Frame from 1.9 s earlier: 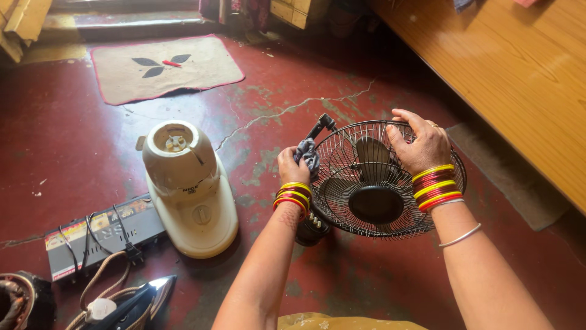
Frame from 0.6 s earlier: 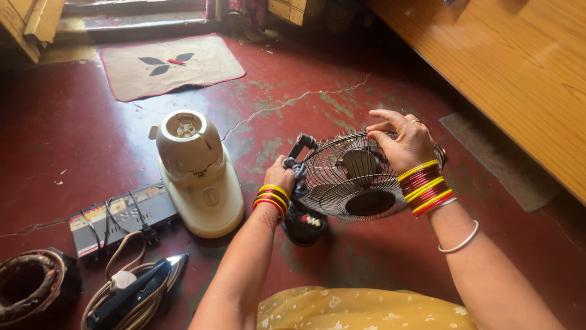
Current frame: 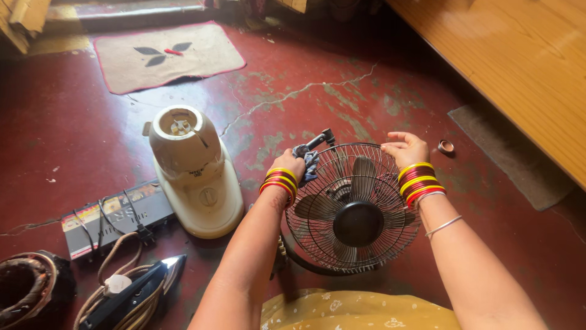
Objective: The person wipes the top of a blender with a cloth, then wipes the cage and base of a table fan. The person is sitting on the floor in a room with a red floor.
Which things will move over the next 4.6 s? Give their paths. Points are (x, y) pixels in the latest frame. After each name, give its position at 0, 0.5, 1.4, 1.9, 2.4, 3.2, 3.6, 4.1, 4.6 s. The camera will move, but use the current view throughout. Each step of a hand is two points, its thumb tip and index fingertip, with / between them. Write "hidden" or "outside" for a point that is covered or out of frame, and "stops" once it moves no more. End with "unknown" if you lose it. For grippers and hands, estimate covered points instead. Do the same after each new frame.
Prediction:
black wire-cage table fan: (348, 211) (336, 227) (338, 228) (336, 226) (335, 223) (336, 223) (331, 227) (333, 222) (332, 222)
blue-grey checked cloth: (308, 162) (301, 171) (294, 186) (282, 195) (273, 205) (271, 186) (330, 145) (285, 181) (288, 188)
left hand: (298, 158)/(292, 155) (291, 171)/(287, 163) (288, 201)/(284, 179) (279, 240)/(275, 202) (274, 221)/(268, 211) (282, 239)/(278, 202) (280, 240)/(277, 200) (279, 221)/(267, 189) (273, 237)/(263, 198)
right hand: (384, 147)/(389, 135) (365, 163)/(370, 155) (300, 195)/(286, 166) (292, 202)/(276, 170) (283, 212)/(259, 194) (277, 191)/(270, 165) (332, 140)/(342, 119) (290, 206)/(261, 185) (289, 226)/(267, 192)

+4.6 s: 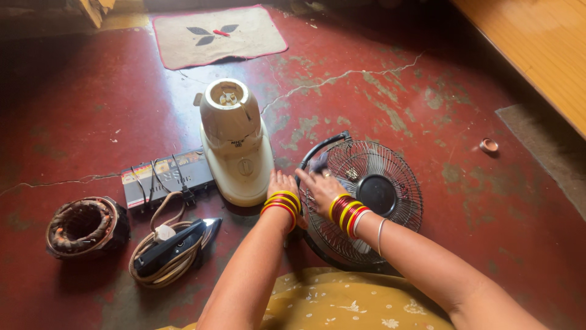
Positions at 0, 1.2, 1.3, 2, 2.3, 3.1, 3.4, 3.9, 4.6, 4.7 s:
blue-grey checked cloth: (318, 166) (306, 192) (305, 193) (314, 215) (315, 164) (310, 208) (303, 186) (289, 175) (288, 180) (286, 175)
left hand: (298, 212)/(292, 176) (297, 237)/(285, 177) (297, 236)/(285, 178) (295, 229)/(283, 174) (295, 235)/(283, 174) (298, 234)/(285, 174) (299, 234)/(280, 173) (302, 233)/(276, 176) (303, 234)/(270, 178) (303, 231)/(261, 182)
right hand: (316, 201)/(298, 167) (314, 198)/(304, 159) (314, 197)/(303, 159) (329, 223)/(296, 199) (325, 166)/(323, 128) (317, 211)/(300, 174) (308, 188)/(318, 149) (291, 182)/(295, 150) stops

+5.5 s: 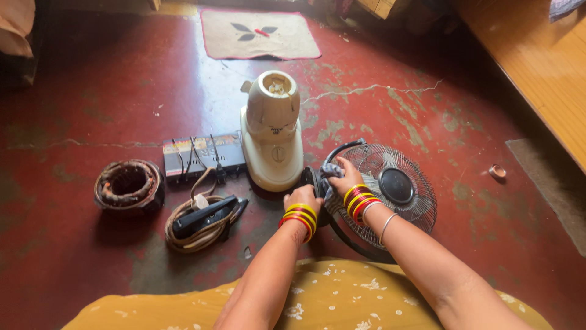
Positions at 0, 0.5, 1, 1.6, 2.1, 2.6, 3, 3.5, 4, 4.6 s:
blue-grey checked cloth: (331, 174) (334, 177) (320, 174) (328, 174) (325, 177) (323, 185) (330, 186) (329, 185) stops
left hand: (323, 202)/(312, 193) (319, 194)/(318, 190) (319, 202)/(318, 202) (319, 207)/(315, 199) (314, 196)/(314, 190) (311, 199)/(314, 189) (320, 181)/(320, 176) (313, 194)/(318, 161) (313, 192)/(307, 168) (316, 185)/(308, 162)
right hand: (330, 179)/(337, 157) (331, 182)/(339, 162) (312, 186)/(332, 155) (320, 184)/(328, 160) (326, 184)/(330, 158) (315, 203)/(332, 164) (315, 207)/(333, 166) (318, 205)/(338, 166) (312, 197)/(343, 167) (313, 194)/(341, 169)

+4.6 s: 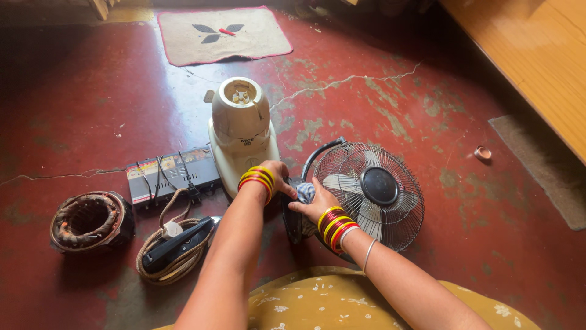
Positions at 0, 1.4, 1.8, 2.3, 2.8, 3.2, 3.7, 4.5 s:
blue-grey checked cloth: (306, 192) (303, 188) (305, 187) (301, 185) (303, 185) (301, 222) (304, 166) (294, 182)
left hand: (293, 197)/(284, 173) (291, 189)/(287, 179) (291, 188)/(286, 173) (288, 194)/(290, 187) (290, 192)/(289, 189) (284, 198)/(281, 191) (300, 192)/(295, 180) (288, 191)/(285, 183)
right hand: (291, 208)/(319, 177) (290, 191)/(311, 178) (292, 194)/(312, 178) (306, 190)/(306, 164) (302, 191)/(305, 161) (311, 231)/(296, 197) (301, 175)/(314, 151) (304, 192)/(315, 169)

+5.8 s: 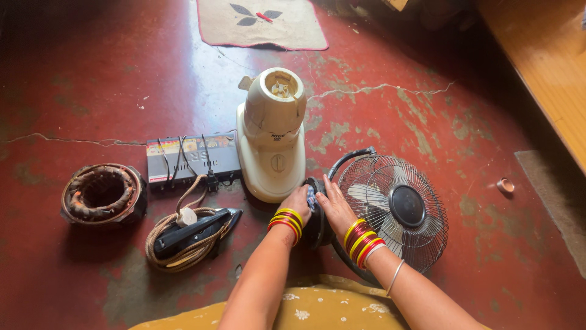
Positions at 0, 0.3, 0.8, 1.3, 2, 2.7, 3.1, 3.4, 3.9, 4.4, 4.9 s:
black wire-cage table fan: (382, 214) (381, 215) (384, 225) (383, 225) (386, 229) (385, 222) (388, 225) (380, 220) (387, 226) (383, 220) (376, 221)
blue-grey checked cloth: (311, 199) (306, 211) (308, 229) (308, 218) (304, 242) (298, 214) (299, 234) (300, 241) (344, 186) (331, 210) (326, 198)
left hand: (307, 201)/(308, 185) (302, 208)/(302, 205) (305, 215)/(305, 211) (303, 218)/(304, 210) (299, 249)/(301, 240) (293, 210)/(296, 200) (292, 231)/(296, 231) (295, 247)/(299, 238) (339, 195)/(337, 175) (302, 233)/(312, 182) (307, 203)/(308, 180)
right hand: (321, 197)/(327, 179) (318, 205)/(320, 186) (306, 207)/(311, 176) (332, 210)/(337, 183) (335, 228)/(336, 192) (340, 216)/(336, 184) (337, 220)/(334, 187) (328, 220)/(334, 193) (341, 186)/(349, 170) (331, 226)/(337, 193) (331, 207)/(336, 179)

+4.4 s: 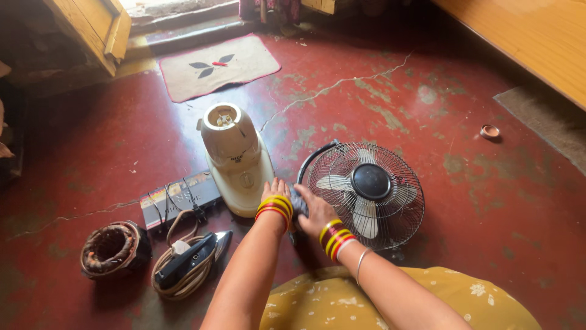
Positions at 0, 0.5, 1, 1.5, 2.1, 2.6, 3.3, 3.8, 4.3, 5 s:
black wire-cage table fan: (357, 196) (355, 200) (357, 197) (363, 201) (362, 204) (360, 206) (358, 205) (359, 203) (358, 204) (359, 181)
blue-grey checked cloth: (298, 201) (296, 192) (298, 205) (300, 193) (300, 192) (322, 198) (334, 177) (339, 168) (339, 159) (310, 144)
left hand: (288, 230)/(285, 183) (288, 204)/(285, 184) (293, 215)/(287, 191) (298, 223)/(293, 201) (301, 211)/(295, 193) (302, 228)/(294, 193) (302, 249)/(293, 195) (300, 251)/(293, 196) (298, 260)/(286, 204) (307, 249)/(274, 203)
right hand: (303, 215)/(298, 185) (303, 199)/(299, 174) (308, 215)/(299, 186) (308, 203)/(305, 171) (311, 199)/(301, 174) (340, 190)/(338, 159) (349, 174)/(364, 147) (354, 164)/(367, 137) (357, 152)/(368, 132) (327, 145)/(336, 126)

